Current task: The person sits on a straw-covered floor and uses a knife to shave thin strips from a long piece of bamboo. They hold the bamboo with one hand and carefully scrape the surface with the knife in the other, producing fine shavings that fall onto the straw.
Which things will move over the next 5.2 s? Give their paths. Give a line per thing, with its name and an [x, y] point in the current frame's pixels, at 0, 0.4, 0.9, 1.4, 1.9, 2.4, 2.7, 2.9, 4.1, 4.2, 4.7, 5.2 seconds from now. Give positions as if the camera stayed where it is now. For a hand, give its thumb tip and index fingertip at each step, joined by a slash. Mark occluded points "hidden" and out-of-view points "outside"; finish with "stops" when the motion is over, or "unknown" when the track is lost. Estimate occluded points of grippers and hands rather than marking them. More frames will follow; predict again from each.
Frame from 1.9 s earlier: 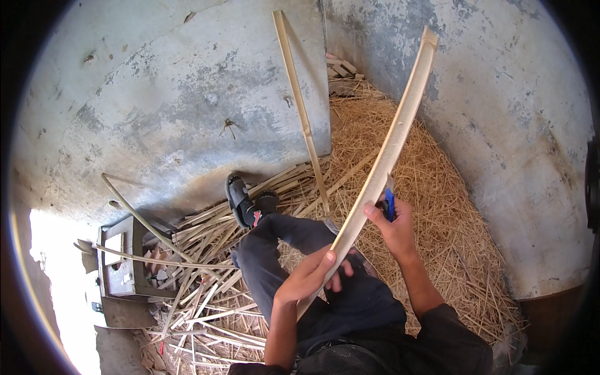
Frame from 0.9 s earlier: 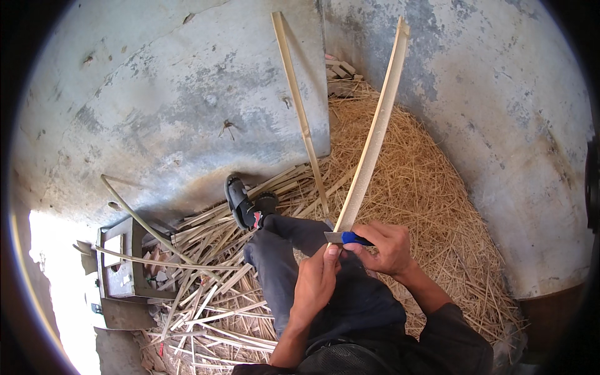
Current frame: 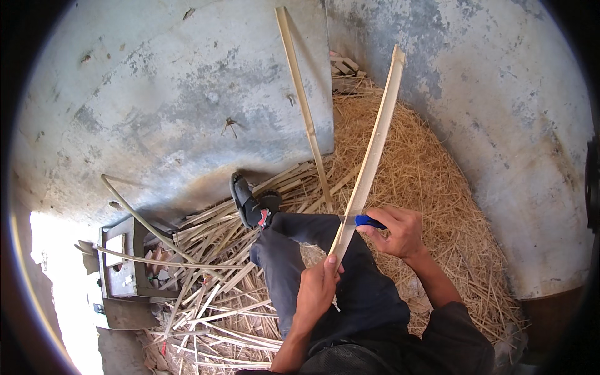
long split bamboo piece: [359, 195] [357, 201] [360, 231] [362, 250] [312, 214] [340, 199] [339, 201] [348, 199] [364, 182] [364, 183] [363, 182] [359, 195]
blue utility knife: [365, 221] [369, 212] [400, 169] [435, 139] [432, 191] [418, 204] [411, 180] [396, 190] [357, 239] [354, 241] [351, 239] [368, 216]
left hand: [331, 255]/[338, 272] [327, 262]/[333, 277] [325, 290]/[330, 304] [316, 309]/[319, 323] [285, 270]/[307, 283] [304, 261]/[331, 277] [308, 259]/[333, 267] [314, 254]/[335, 261] [334, 247]/[332, 254] [338, 249]/[333, 251] [335, 246]/[337, 253] [332, 255]/[332, 267]
right hand: [360, 228]/[370, 215] [362, 220]/[370, 209] [394, 171]/[401, 167] [428, 135]/[434, 139] [429, 204]/[436, 198] [412, 205]/[421, 210] [406, 181]/[398, 185] [387, 182]/[374, 184] [350, 249]/[355, 230] [348, 251]/[354, 232] [347, 248]/[354, 230] [362, 222]/[372, 210]

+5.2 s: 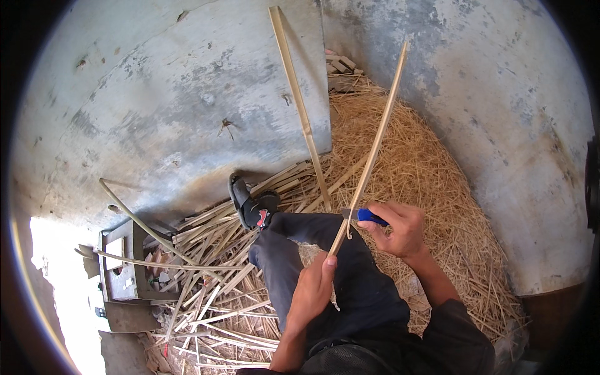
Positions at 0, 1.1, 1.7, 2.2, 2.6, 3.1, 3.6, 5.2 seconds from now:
long split bamboo piece: [357, 195] [355, 232] [350, 240] [337, 237] [329, 213] [330, 213] [324, 220] [359, 220]
blue utility knife: [367, 216] [408, 147] [401, 144] [400, 143] [421, 161] [439, 142] [425, 138] [390, 201]
thin bamboo shaving: [349, 227] [392, 207] [369, 168] [418, 203] [410, 232] [404, 219] [441, 215] hidden
left hand: [330, 256]/[331, 267] [322, 290]/[324, 301] [317, 295]/[324, 307] [307, 294]/[303, 298] [294, 290]/[285, 286] [287, 286]/[268, 279] [283, 289]/[264, 280] [324, 257]/[339, 268]
right hand: [360, 222]/[370, 210] [396, 147]/[400, 142] [393, 144]/[397, 139] [392, 146]/[393, 143] [408, 151]/[401, 153] [420, 127]/[412, 110] [407, 133]/[399, 135] [377, 194]/[354, 193]

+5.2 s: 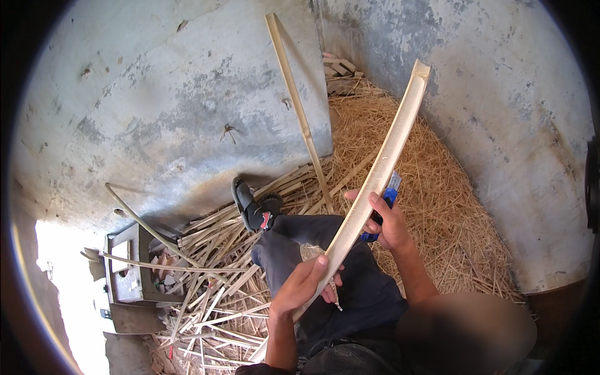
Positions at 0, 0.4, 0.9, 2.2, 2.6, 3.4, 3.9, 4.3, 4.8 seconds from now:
long split bamboo piece: [356, 219] [366, 212] [360, 199] [349, 181] [348, 182] [339, 208] [350, 230] [345, 232] [352, 216]
blue utility knife: [386, 201] [417, 176] [415, 185] [345, 244] [347, 240] [352, 226] [389, 174] [385, 173] [394, 172]
left hand: [322, 256]/[338, 267] [309, 299]/[283, 267] [314, 273]/[301, 264] [329, 254]/[324, 258] [331, 256]/[320, 259] [324, 275]/[317, 282] [324, 299]/[315, 306] [320, 303]/[308, 311] [317, 292]/[303, 276]
right hand: [372, 193]/[350, 193] [410, 158]/[389, 159] [429, 166]/[404, 167] [339, 253]/[349, 236] [342, 249]/[349, 233] [347, 230]/[355, 218] [381, 177]/[389, 169] [377, 178]/[385, 168] [385, 175]/[386, 174]

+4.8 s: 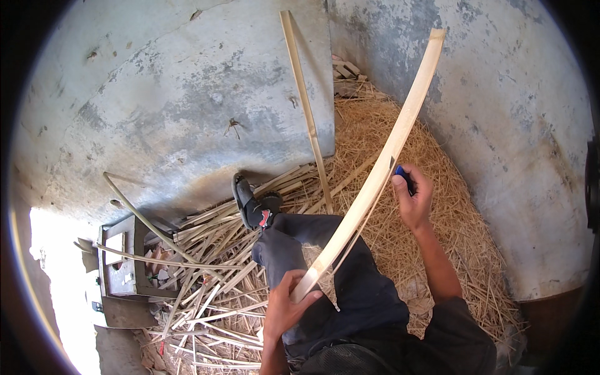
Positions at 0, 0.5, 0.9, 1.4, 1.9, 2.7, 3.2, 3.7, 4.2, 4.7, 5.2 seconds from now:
long split bamboo piece: [356, 216] [371, 192] [357, 189] [339, 185] [350, 184] [305, 188] [223, 182] [345, 199] [388, 194] [378, 183] [365, 181]
blue utility knife: [401, 173] [400, 173] [394, 189] [384, 191] [382, 188] [414, 187] [464, 199] [398, 208] [416, 192] [382, 224] [358, 248]
thin bamboo shaving: [360, 231] [372, 232] [354, 233] [344, 221] [361, 219] [406, 172] [453, 201] hidden hidden hidden hidden
left hand: [319, 291]/[306, 275] [343, 269]/[334, 249] [348, 261]/[327, 254] [328, 247]/[310, 246] [333, 252]/[313, 248] [299, 249]/[287, 246] [240, 258]/[235, 261] [330, 260]/[327, 255] [338, 272]/[323, 252] [346, 260]/[324, 251] [347, 260]/[324, 251]
right hand: [393, 176]/[393, 176] [394, 178]/[392, 179] [384, 189]/[390, 176] [361, 187]/[356, 182] [371, 181]/[366, 187] [411, 173]/[408, 186] [455, 182]/[450, 189] [391, 200]/[373, 190] [403, 183]/[387, 175] [376, 232]/[378, 216] [350, 257]/[359, 238]

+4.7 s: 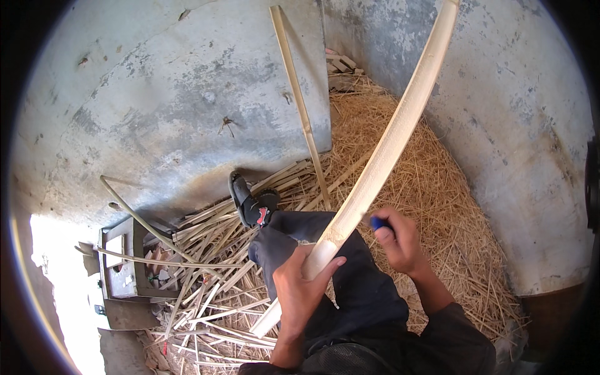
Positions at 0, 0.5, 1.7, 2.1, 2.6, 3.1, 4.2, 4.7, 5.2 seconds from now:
long split bamboo piece: [372, 180] [359, 179] [345, 199] [352, 233] [333, 192] [347, 183] [338, 186] [348, 221] [354, 205]
blue utility knife: [377, 222] [353, 248] [366, 210] [430, 135] [360, 227] [341, 249] [340, 246] [396, 166] [395, 173]
left hand: [341, 260]/[318, 251] [342, 259]/[318, 251] [326, 271]/[309, 271] [317, 305]/[301, 304] [318, 270]/[304, 276] [327, 261]/[310, 269] [323, 272]/[306, 279] [323, 294]/[306, 298] [328, 275]/[317, 261]
right hand: [371, 231]/[373, 214] [345, 257]/[353, 237] [360, 216]/[370, 204] [423, 131]/[425, 134] [356, 233]/[361, 219] [336, 257]/[345, 241] [337, 254]/[342, 239] [389, 168]/[395, 162] [387, 177]/[396, 169]

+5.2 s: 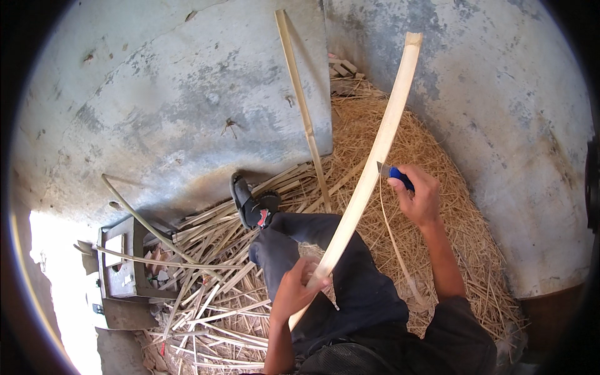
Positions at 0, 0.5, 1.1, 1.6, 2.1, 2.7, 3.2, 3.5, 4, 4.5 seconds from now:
long split bamboo piece: [356, 206] [359, 203] [343, 228] [335, 230] [370, 210] [369, 190] [360, 179] [356, 177] [354, 180] [353, 189]
blue utility knife: [397, 174] [392, 181] [399, 173] [411, 169] [401, 187] [418, 180] [352, 247] stops
left hand: [330, 276]/[319, 261] [353, 240]/[350, 241] [331, 273]/[324, 272] [327, 277]/[321, 279] [341, 277]/[331, 254] [323, 272]/[314, 258] [338, 259]/[327, 243] [340, 254]/[322, 242] [335, 254]/[320, 250] [331, 262]/[318, 258]
right hand: [389, 179]/[397, 171] [386, 187]/[393, 176] [395, 171]/[400, 168] [402, 168]/[397, 165] [388, 181]/[375, 178] [428, 168]/[409, 160] [344, 255]/[353, 239] [342, 252]/[350, 236] [342, 251]/[352, 236] [344, 250]/[355, 236]

